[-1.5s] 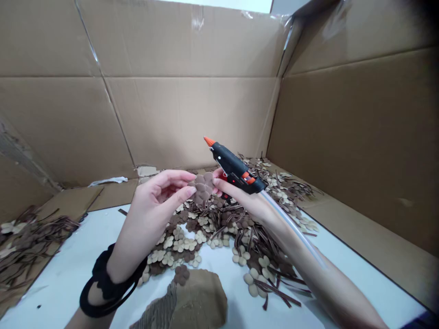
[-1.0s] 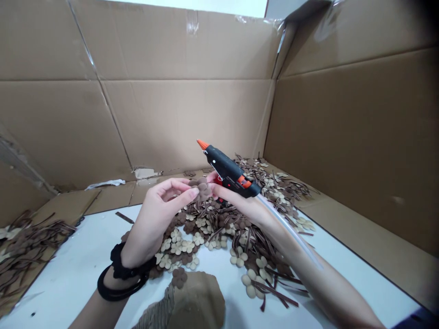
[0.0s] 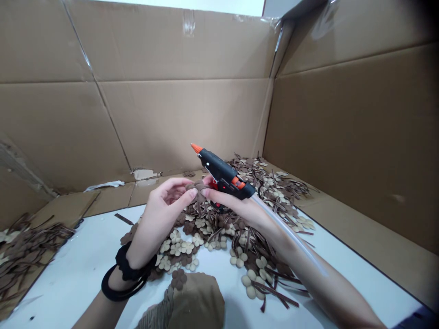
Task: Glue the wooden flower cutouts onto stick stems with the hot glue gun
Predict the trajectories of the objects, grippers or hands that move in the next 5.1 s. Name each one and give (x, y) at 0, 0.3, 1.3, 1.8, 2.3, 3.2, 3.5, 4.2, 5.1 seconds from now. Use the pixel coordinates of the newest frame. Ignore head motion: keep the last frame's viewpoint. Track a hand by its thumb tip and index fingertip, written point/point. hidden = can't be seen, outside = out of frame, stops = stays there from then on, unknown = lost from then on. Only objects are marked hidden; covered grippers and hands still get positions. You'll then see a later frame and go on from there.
black and orange hot glue gun: (224, 175) (222, 177) (236, 169) (274, 153) (332, 134) (246, 180) (231, 186) (230, 186) (250, 174)
brown flower cutout with stem: (198, 190) (197, 190) (195, 193) (47, 223) hidden hidden hidden hidden hidden
brown flower cutout with stem: hidden hidden hidden hidden hidden (178, 178) (177, 180) (175, 180) (170, 193)
left hand: (199, 189)/(193, 184) (200, 192)/(200, 196) (195, 191)/(194, 200) (47, 218)/(44, 227) (88, 166)/(92, 169) (172, 177)/(172, 174) (171, 178)/(176, 176) (169, 179)/(175, 176) (163, 190)/(173, 186)
right hand: (205, 191)/(203, 185) (202, 192)/(201, 188) (212, 176)/(207, 180) (238, 157)/(240, 162) (283, 139)/(280, 138) (264, 183)/(231, 207) (231, 190)/(222, 214) (227, 190)/(233, 213) (218, 185)/(221, 187)

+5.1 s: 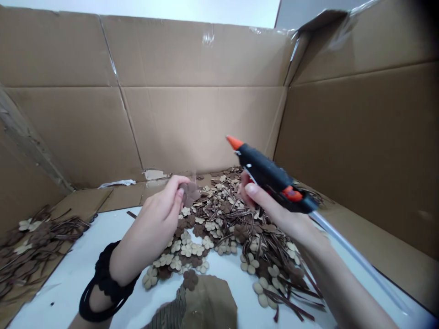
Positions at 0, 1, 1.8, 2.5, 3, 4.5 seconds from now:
black and orange hot glue gun: (273, 179) (243, 182) (270, 163) (252, 174) (249, 177) (240, 183)
brown flower cutout with stem: (190, 193) (214, 210) (227, 177) (216, 192) (214, 195) (209, 194)
left hand: (185, 190)/(192, 187) (202, 192)/(210, 191) (190, 207)/(189, 212) (211, 196)/(201, 200) (212, 196)/(198, 201) (213, 202)/(198, 208)
right hand: (240, 188)/(240, 190) (219, 206)/(227, 196) (239, 176)/(249, 171) (224, 190)/(233, 183) (222, 193)/(228, 188) (213, 200)/(221, 194)

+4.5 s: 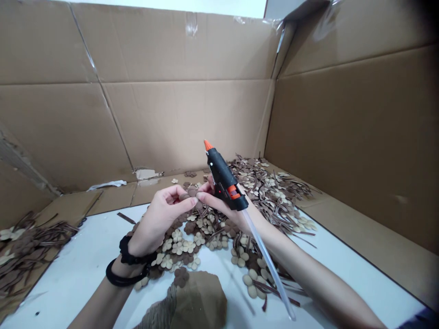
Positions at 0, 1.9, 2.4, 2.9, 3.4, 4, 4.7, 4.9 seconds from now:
black and orange hot glue gun: (224, 179) (343, 130) (306, 143) (240, 178) (236, 183) (240, 184) (239, 184) (240, 178)
brown flower cutout with stem: hidden hidden hidden (195, 192) (179, 190) (181, 183) (181, 181) (182, 178)
left hand: (198, 199)/(183, 206) (50, 165)/(50, 153) (228, 228)/(227, 222) (192, 190)/(191, 205) (172, 181)/(179, 209) (173, 180)/(180, 204) (172, 180)/(180, 202) (171, 180)/(174, 201)
right hand: (196, 197)/(205, 191) (298, 131)/(294, 138) (293, 142)/(267, 167) (250, 170)/(233, 199) (241, 179)/(229, 208) (248, 178)/(238, 209) (245, 176)/(240, 210) (226, 181)/(235, 193)

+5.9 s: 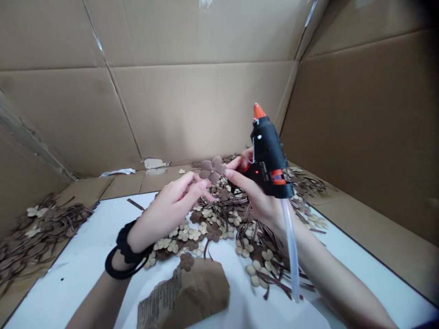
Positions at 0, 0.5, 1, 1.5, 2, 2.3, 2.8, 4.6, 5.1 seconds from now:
black and orange hot glue gun: (268, 157) (271, 152) (265, 150) (248, 159) (249, 159) (248, 160) (252, 163) (276, 151) (403, 118)
brown flower cutout with stem: (213, 169) (217, 166) (218, 165) (210, 175) (210, 175) (211, 176) (209, 174) (191, 173) hidden
small brown flower cutout: hidden hidden (192, 204) (202, 180) (207, 177) (210, 178) (209, 175) (191, 174) hidden
left hand: (205, 183)/(209, 189) (197, 220)/(193, 214) (194, 202)/(192, 212) (209, 185)/(190, 196) (205, 177)/(199, 177) (205, 176)/(200, 181) (203, 174)/(195, 182) (193, 171)/(191, 178) unknown
right hand: (226, 170)/(231, 171) (231, 166)/(237, 163) (231, 164)/(238, 161) (218, 174)/(227, 169) (220, 173)/(229, 170) (219, 174)/(226, 170) (220, 173)/(228, 169) (239, 160)/(244, 162) (309, 130)/(338, 130)

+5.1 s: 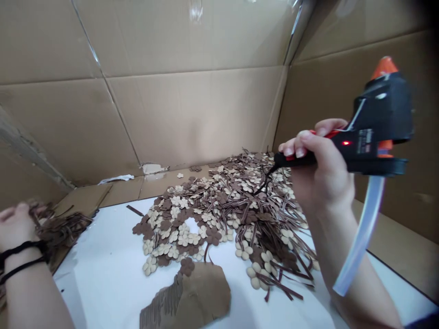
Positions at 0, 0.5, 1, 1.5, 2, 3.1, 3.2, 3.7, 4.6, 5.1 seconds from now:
black and orange hot glue gun: (376, 126) (394, 115) (318, 129) (276, 141) (253, 168) (292, 152) (293, 145) (269, 154) (278, 149) (275, 150)
brown flower cutout with stem: hidden hidden hidden (219, 183) (193, 157) (196, 156) (199, 157) (220, 168) (226, 165) (225, 167)
right hand: (295, 137)/(322, 136) (358, 112)/(325, 131) (340, 121)/(282, 153) (279, 139)/(252, 160) (247, 170)/(236, 187) (286, 157)/(253, 170) (288, 151)/(254, 164) (234, 167)/(237, 161) (244, 159)/(247, 158) (242, 160)/(246, 159)

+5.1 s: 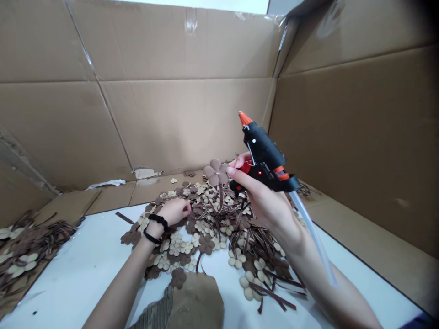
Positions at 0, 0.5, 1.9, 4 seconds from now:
black and orange hot glue gun: (264, 157) (251, 166) (241, 171) (350, 126)
brown flower cutout with stem: (216, 173) (210, 175) (205, 183) hidden
left hand: (187, 212)/(189, 216) (199, 184)/(196, 190) (203, 180)/(199, 182) (143, 169)/(153, 177)
right hand: (232, 167)/(236, 166) (222, 173)/(227, 172) (214, 179)/(216, 179) (303, 129)/(305, 144)

